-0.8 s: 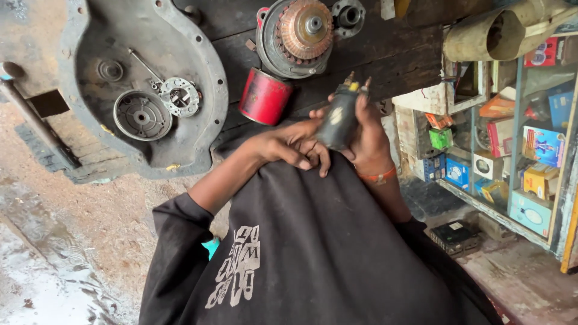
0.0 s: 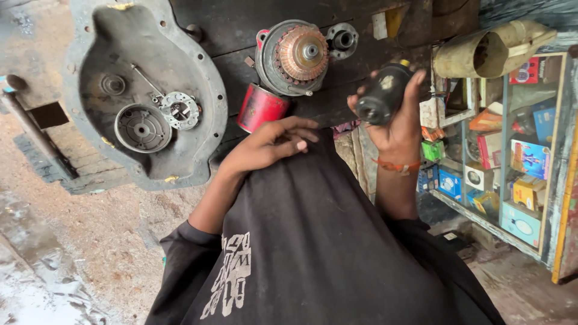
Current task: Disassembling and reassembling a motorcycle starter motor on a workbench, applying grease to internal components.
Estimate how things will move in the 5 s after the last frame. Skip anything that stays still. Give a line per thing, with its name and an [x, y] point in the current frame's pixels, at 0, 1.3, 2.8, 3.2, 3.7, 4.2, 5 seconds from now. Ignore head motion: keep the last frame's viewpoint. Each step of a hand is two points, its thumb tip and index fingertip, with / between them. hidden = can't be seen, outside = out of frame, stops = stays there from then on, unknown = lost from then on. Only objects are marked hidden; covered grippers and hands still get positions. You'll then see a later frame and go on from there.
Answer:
black cylindrical starter solenoid: [386, 91] [372, 121] [372, 130] [367, 116] [369, 135] [382, 98] outside
left hand: [306, 149]/[318, 129] [366, 147]/[349, 108] [340, 130]/[358, 128] [336, 121]/[348, 122] [339, 121]/[343, 150] [323, 90]/[344, 146] [324, 118]/[341, 132]
right hand: [426, 80]/[381, 74] [392, 138]/[381, 100] [343, 156]/[382, 103] [343, 143]/[373, 88] [342, 154]/[379, 107] [359, 121]/[394, 70] outside

